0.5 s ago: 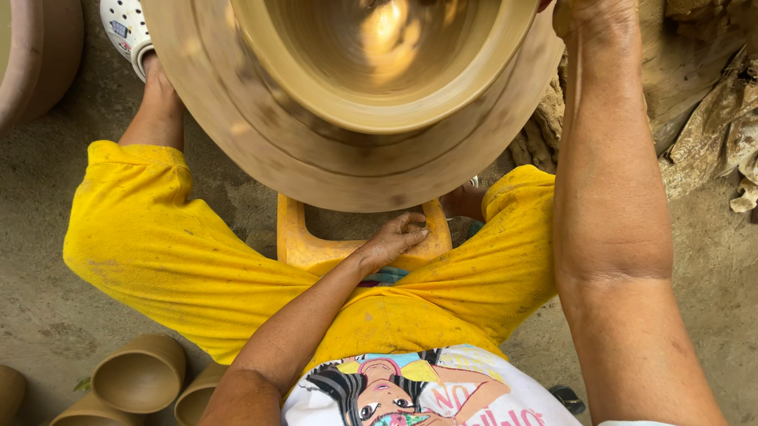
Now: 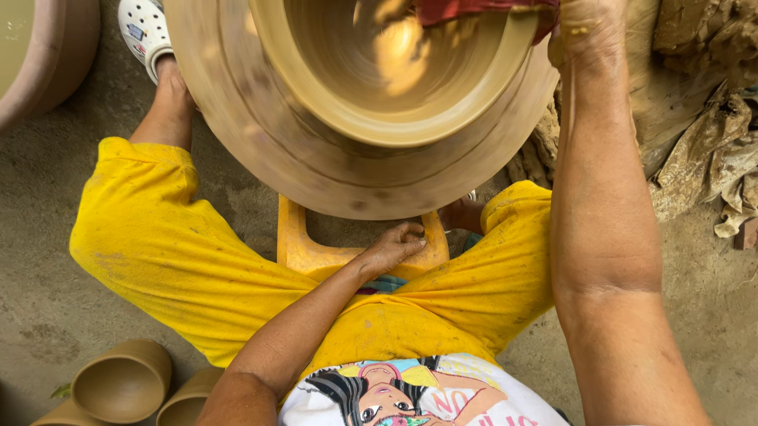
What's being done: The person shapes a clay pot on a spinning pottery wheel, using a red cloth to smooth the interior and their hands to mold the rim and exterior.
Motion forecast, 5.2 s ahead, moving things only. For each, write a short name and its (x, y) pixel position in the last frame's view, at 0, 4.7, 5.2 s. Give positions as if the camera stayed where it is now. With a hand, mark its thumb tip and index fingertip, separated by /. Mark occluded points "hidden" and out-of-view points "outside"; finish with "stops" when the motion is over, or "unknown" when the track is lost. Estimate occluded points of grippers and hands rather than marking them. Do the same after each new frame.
left hand: (424, 241)/(420, 230) (425, 255)/(414, 236) (441, 254)/(427, 228)

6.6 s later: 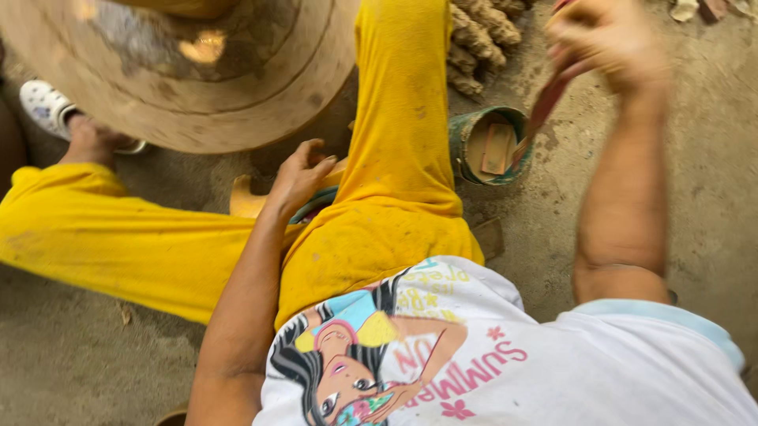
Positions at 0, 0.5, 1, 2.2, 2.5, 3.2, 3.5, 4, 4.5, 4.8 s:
wet clay pot: (184, 7) (184, 7) (184, 7) outside outside outside outside stops
round pottery wheel: (184, 57) (248, 52) (234, 49) (248, 53) (248, 57) (249, 59) (256, 66) (248, 60) (246, 60) (252, 62)
red cloth: (544, 104) (514, 130) hidden hidden hidden hidden hidden hidden hidden hidden
left hand: (333, 160)/(320, 141) (174, 109)/(133, 118) (177, 144)/(163, 154) (202, 148)/(201, 165) (189, 144)/(189, 162) (184, 141)/(183, 160) (207, 148)/(208, 168) (206, 134)/(198, 168) (197, 135)/(193, 162) (204, 137)/(206, 157)
right hand: (546, 44)/(545, 40) outside outside outside outside outside outside outside outside outside

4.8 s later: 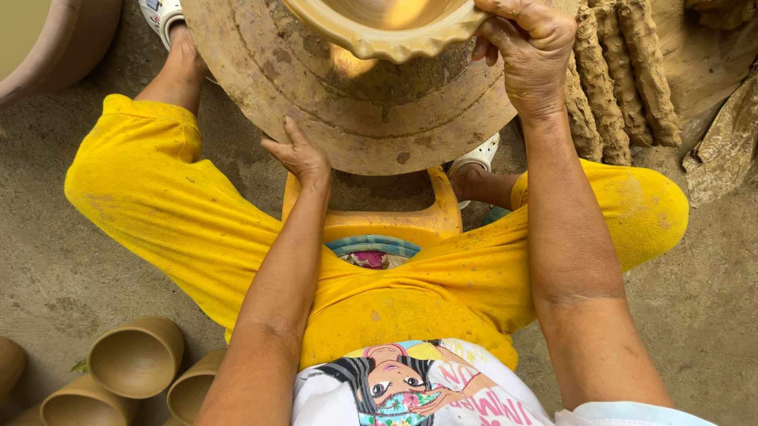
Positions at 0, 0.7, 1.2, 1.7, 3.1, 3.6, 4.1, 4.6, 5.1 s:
left hand: (286, 118)/(272, 129) (275, 108)/(255, 122) (287, 119)/(271, 140) (290, 121)/(279, 131) (283, 109)/(260, 130) (292, 115)/(271, 127) (305, 130)/(287, 137) (294, 130)/(288, 135) (277, 118)/(259, 125)
right hand: (484, 18)/(482, 5) (484, 13)/(484, 4) (489, 8)/(486, 4) (490, 2)/(488, 4) (476, 12)/outside (479, 10)/outside (480, 9)/(477, 8) (485, 13)/outside (483, 16)/outside

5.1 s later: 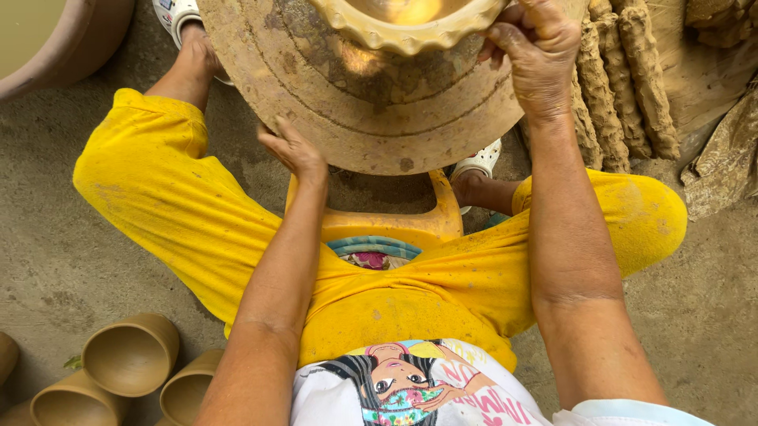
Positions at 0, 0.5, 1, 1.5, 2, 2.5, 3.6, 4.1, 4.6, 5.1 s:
left hand: (283, 115)/(265, 121) (283, 113)/(267, 113) (288, 114)/(269, 119) (295, 122)/(285, 126) (300, 126)/(286, 128) (291, 124)/(274, 123) (268, 110)/(251, 115) (289, 116)/(273, 116) (274, 108)/(267, 108) (217, 57)/(215, 64)
right hand: (492, 19)/(494, 3) (490, 22)/(492, 1) (497, 17)/(496, 5) (502, 12)/(501, 7) (504, 14)/(502, 16) (501, 17)/(503, 6) (491, 28)/outside stops

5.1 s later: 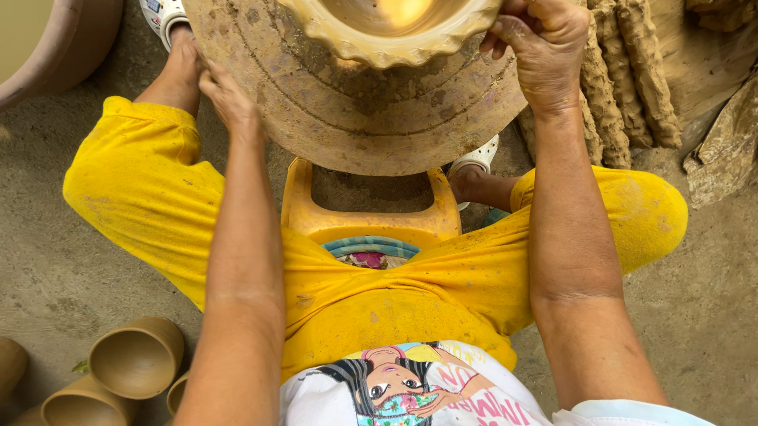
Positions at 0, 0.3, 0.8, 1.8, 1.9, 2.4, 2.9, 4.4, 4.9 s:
wet clay pot: (391, 25) (394, 21) (399, 15) (403, 14) (410, 6) outside outside outside outside
round pottery wheel: (379, 71) (380, 69) (381, 66) (397, 62) (401, 54) (386, 48) (386, 48) (386, 48) (404, 63)
left hand: (208, 62)/(206, 69) (209, 38)/(210, 51) (284, 120)/(277, 131) (244, 40)/(210, 40) (232, 30)/(182, 37) (446, 210)/(439, 197) (451, 226)/(438, 201) (450, 219)/(436, 186) (289, 86)/(265, 83)
right hand: (492, 11)/(491, 6) (503, 4)/outside outside (482, 31)/outside (428, 44)/(465, 39) (388, 44)/(462, 71) (389, 46)/(455, 69) (342, 3)/(424, 32) unknown

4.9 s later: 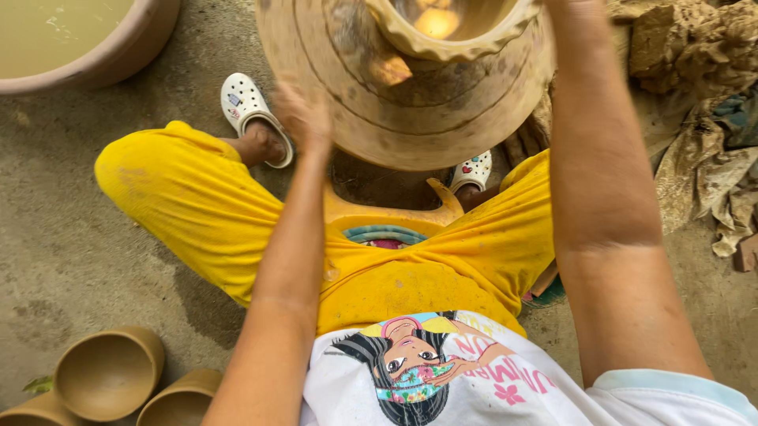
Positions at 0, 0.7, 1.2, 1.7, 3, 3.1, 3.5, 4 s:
wet clay pot: outside outside outside outside (499, 24) (506, 39) (478, 59) (467, 50)
round pottery wheel: (405, 65) (412, 11) (385, 13) stops
left hand: (319, 82)/(299, 82) (304, 82)/(270, 85) (349, 16)/(366, 17) outside (301, 73)/(368, 20) (321, 75)/(373, 24) (309, 52)/(365, 15) (287, 50)/(363, 10)

